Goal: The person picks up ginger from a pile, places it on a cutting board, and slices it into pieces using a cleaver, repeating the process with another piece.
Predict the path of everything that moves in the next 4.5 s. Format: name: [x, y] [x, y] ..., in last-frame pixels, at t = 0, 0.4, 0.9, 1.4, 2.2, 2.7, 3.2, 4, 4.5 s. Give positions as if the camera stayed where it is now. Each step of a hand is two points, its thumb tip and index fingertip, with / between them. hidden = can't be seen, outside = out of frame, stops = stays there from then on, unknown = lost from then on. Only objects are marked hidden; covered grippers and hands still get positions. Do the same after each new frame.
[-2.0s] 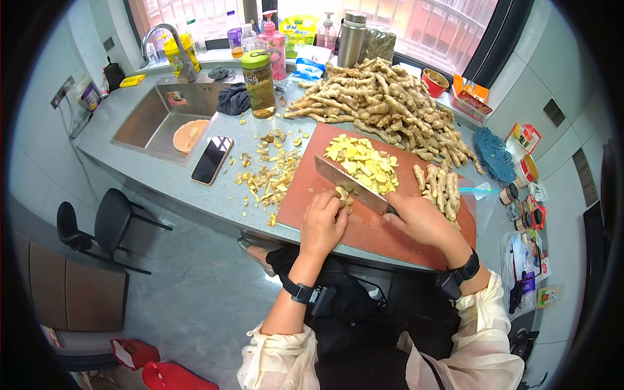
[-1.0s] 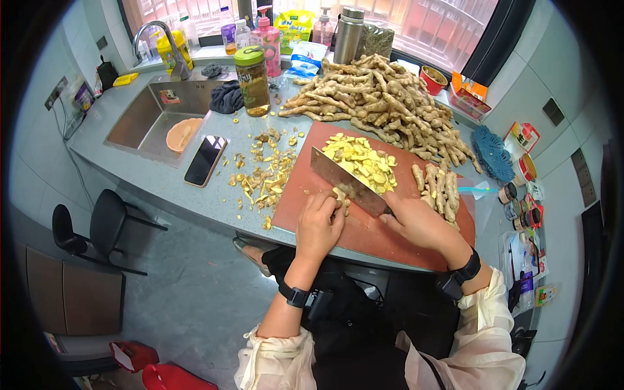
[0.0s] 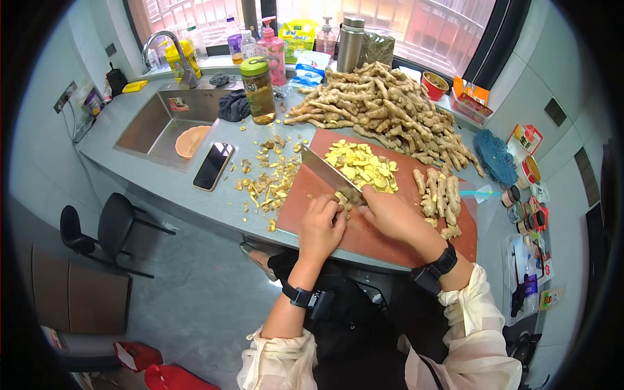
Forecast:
steel cleaver with black handle: [334, 177] [367, 180] [360, 189] [380, 183] [386, 184] [389, 183] [388, 184] [390, 181] [391, 178]
right hand: [361, 211]/[370, 201] [385, 219]/[392, 211] [386, 224]/[393, 210] [401, 212]/[403, 194] [398, 218]/[399, 215] [401, 219]/[402, 202] [399, 221]/[400, 204] [403, 216]/[404, 200] [404, 214]/[407, 194]

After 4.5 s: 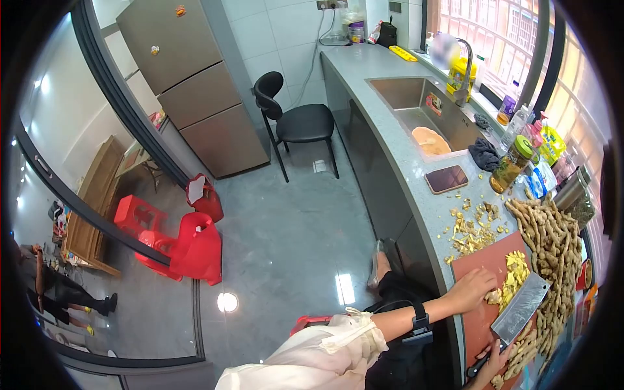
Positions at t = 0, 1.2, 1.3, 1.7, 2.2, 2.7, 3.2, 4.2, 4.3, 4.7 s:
steel cleaver with black handle: [519, 310] [519, 311] [519, 310] [519, 307] [519, 311] [524, 304] [511, 296] [510, 292] [509, 292] [507, 287]
right hand: [500, 340]/[512, 331] [499, 339]/[504, 335] [498, 338]/[504, 334] [499, 336]/[507, 337] [500, 339]/[510, 332] [502, 340]/[509, 331] [497, 338]/[507, 330] [498, 332]/[508, 329] [497, 333]/[507, 331] [494, 326]/[503, 325]

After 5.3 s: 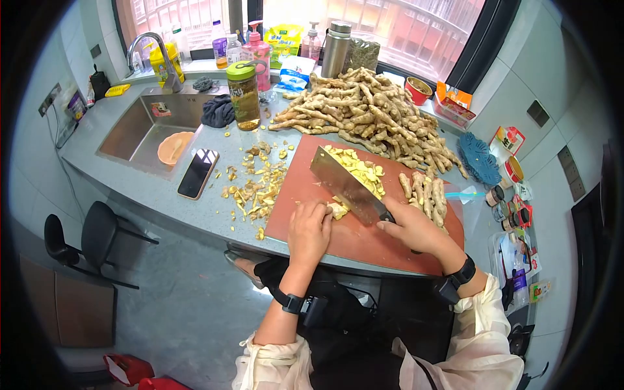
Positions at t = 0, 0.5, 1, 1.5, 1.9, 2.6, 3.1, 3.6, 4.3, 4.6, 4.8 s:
steel cleaver with black handle: [348, 187] [340, 194] [346, 187] [348, 190] [337, 184] [328, 184] [342, 198] [350, 196] [340, 189] [341, 191] [348, 200]
right hand: [379, 226]/[385, 210] [367, 228]/[375, 216] [373, 223]/[379, 210] [374, 226]/[380, 212] [362, 219]/[369, 205] [358, 219]/[364, 206] [372, 230]/[377, 220] [376, 231]/[382, 219] [369, 224]/[373, 212] [370, 226]/[374, 212] [378, 233]/[381, 220]

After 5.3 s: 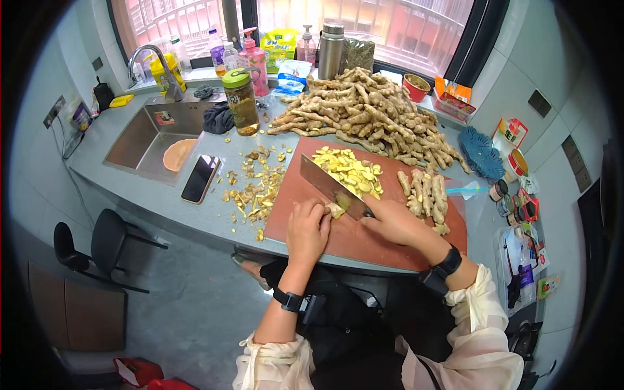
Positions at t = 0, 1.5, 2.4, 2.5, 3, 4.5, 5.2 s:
right hand: [363, 220]/[369, 207] [360, 220]/[366, 207] [374, 229]/[380, 214] [374, 229]/[381, 215] [361, 222]/[368, 212] [367, 229]/[374, 217] [369, 232]/[376, 219]

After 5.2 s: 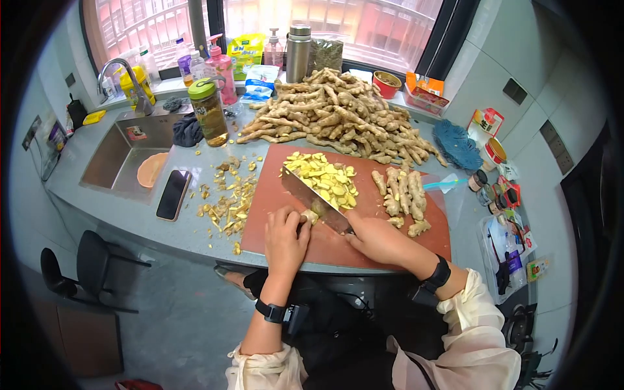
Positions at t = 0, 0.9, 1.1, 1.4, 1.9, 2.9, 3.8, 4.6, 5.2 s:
steel cleaver with black handle: [318, 202] [301, 189] [308, 183] [315, 197] [301, 193] [320, 204] [298, 191] [319, 197] [302, 191]
right hand: [347, 236]/[353, 223] [331, 223]/[338, 210] [336, 218]/[342, 203] [346, 228]/[351, 213] [334, 227]/[339, 213] [347, 235]/[354, 221] [328, 226]/[336, 213] [349, 233]/[356, 217] [334, 225]/[341, 213]

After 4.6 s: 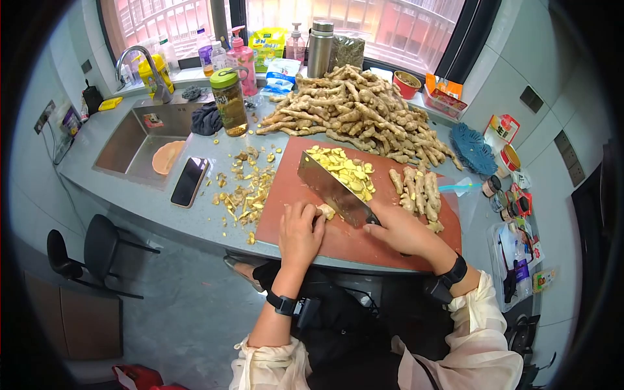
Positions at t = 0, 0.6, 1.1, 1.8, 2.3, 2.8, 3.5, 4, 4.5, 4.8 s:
steel cleaver with black handle: [337, 191] [321, 184] [324, 193] [348, 171] [346, 200] [340, 190] [324, 187] [342, 197] [333, 188] [330, 191]
right hand: [366, 229]/[372, 213] [350, 220]/[358, 208] [352, 229]/[359, 216] [372, 215]/[374, 197] [374, 238]/[374, 222] [369, 228]/[373, 211] [349, 226]/[357, 210] [371, 237]/[366, 214] [365, 230]/[362, 205] [363, 233]/[361, 210]

